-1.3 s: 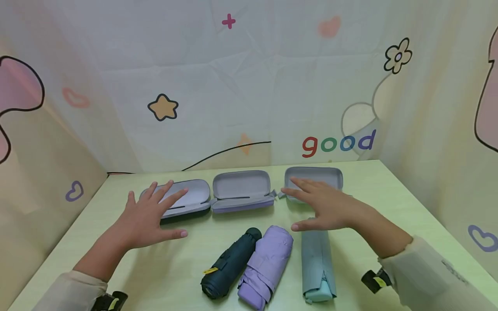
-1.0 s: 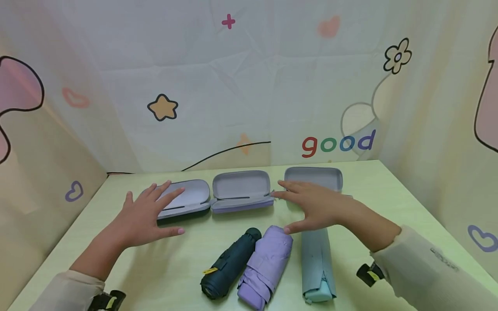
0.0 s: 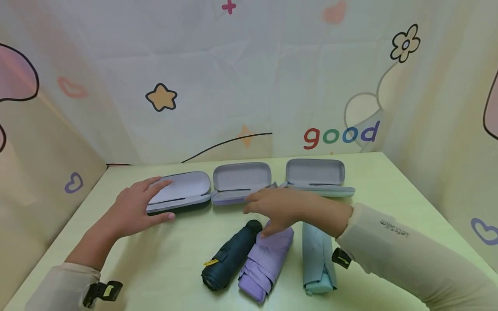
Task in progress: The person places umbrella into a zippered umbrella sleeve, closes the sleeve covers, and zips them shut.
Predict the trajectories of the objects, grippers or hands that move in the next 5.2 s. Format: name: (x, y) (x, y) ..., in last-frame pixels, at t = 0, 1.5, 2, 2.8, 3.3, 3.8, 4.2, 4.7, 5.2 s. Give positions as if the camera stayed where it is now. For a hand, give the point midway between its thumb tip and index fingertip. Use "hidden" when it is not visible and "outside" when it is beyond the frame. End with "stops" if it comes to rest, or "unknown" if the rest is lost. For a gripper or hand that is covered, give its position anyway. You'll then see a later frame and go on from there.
dark green folded umbrella: (231, 256) (231, 256) (227, 258) (222, 256) (211, 235) (192, 215) (186, 207) (184, 217) (186, 217)
left hand: (181, 195) (157, 179) (159, 182) (154, 184) (153, 183) (153, 181) (157, 181) (164, 181) (165, 182)
right hand: (255, 220) (232, 241) (236, 245) (232, 241) (222, 224) (204, 206) (197, 201) (192, 210) (194, 208)

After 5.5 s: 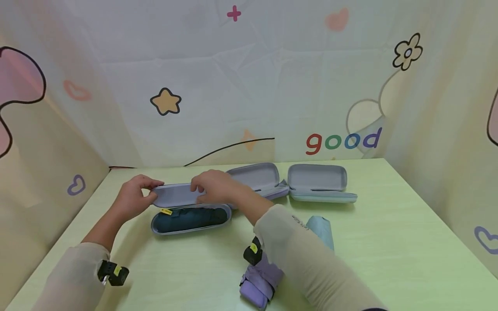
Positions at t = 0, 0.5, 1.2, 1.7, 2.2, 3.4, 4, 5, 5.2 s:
dark green zippered case: (190, 205) (191, 206) (190, 215) (191, 218) (191, 220) (192, 218) (189, 206) (200, 184) (206, 179)
left hand: (167, 187) (168, 190) (178, 203) (182, 209) (183, 209) (183, 207) (181, 189) (187, 156) (197, 168)
right hand: (201, 194) (216, 181) (216, 201) (220, 208) (221, 209) (226, 200) (218, 198) (212, 188) (214, 182)

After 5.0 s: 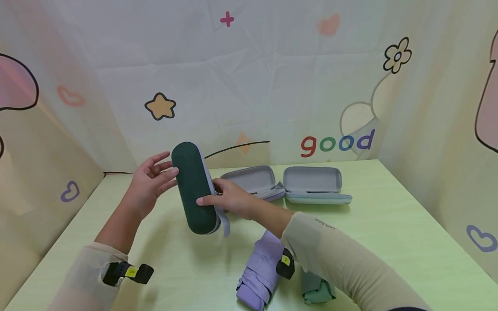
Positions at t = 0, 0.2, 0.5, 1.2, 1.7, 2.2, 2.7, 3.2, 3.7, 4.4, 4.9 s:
dark green zippered case: (195, 187) (201, 182) (208, 177) (198, 178) (199, 178) (203, 178) (208, 184) (207, 184) (202, 187) (202, 198) (200, 203)
left hand: (182, 160) (192, 172) (202, 186) (198, 186) (198, 187) (199, 187) (202, 190) (196, 189) (187, 189) (182, 197) (178, 194)
right hand: (207, 192) (210, 185) (213, 180) (222, 182) (223, 186) (231, 181) (242, 169) (250, 163) (254, 163) (248, 167) (245, 179)

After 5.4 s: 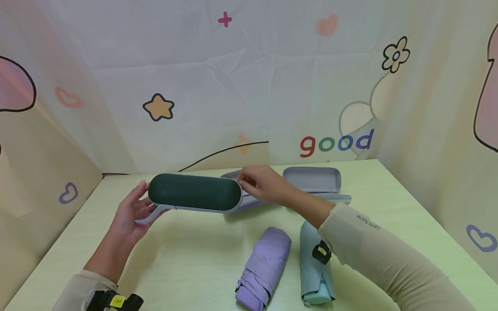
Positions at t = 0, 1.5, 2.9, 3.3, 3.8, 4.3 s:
dark green zippered case: (195, 193) (197, 201) (204, 200) (206, 200) (202, 192) (199, 194)
left hand: (162, 182) (182, 179) (203, 192) (199, 194) (186, 193) (181, 193)
right hand: (243, 182) (225, 194) (235, 173) (246, 168) (251, 170) (252, 172)

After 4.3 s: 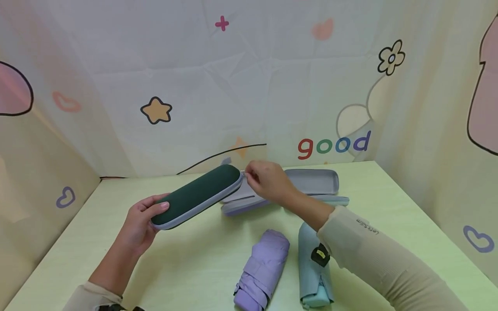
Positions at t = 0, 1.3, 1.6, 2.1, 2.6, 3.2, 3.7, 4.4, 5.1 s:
dark green zippered case: (197, 197) (198, 218) (190, 222) (169, 221) (154, 220) (156, 225) (149, 228) stops
left hand: (178, 196) (178, 206) (170, 209) (153, 209) (145, 209) (152, 215) (182, 197) (222, 185) (223, 182)
right hand: (250, 175) (240, 194) (244, 198) (249, 216) (254, 227) (256, 236) (259, 251) (264, 268) (263, 259)

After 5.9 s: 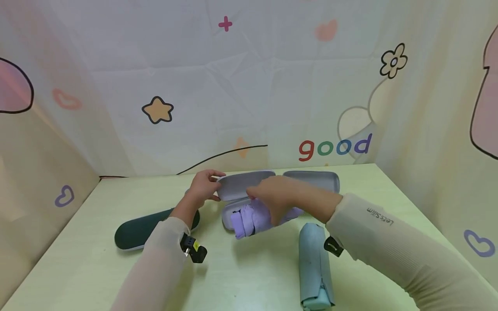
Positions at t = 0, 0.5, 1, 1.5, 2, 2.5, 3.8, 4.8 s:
purple folded umbrella: (263, 217) (257, 209) (252, 210) (252, 213) (252, 213) (250, 214) (249, 224) hidden
purple zippered case: (244, 197) (248, 196) (248, 197) (248, 200) (248, 200) (248, 202) (248, 215) (249, 218)
left hand: (227, 179) (229, 178) (228, 177) (227, 180) (228, 182) (226, 182) (225, 209) (242, 209)
right hand: (265, 209) (260, 199) (254, 201) (254, 205) (264, 200) (267, 203) (277, 204) (278, 205)

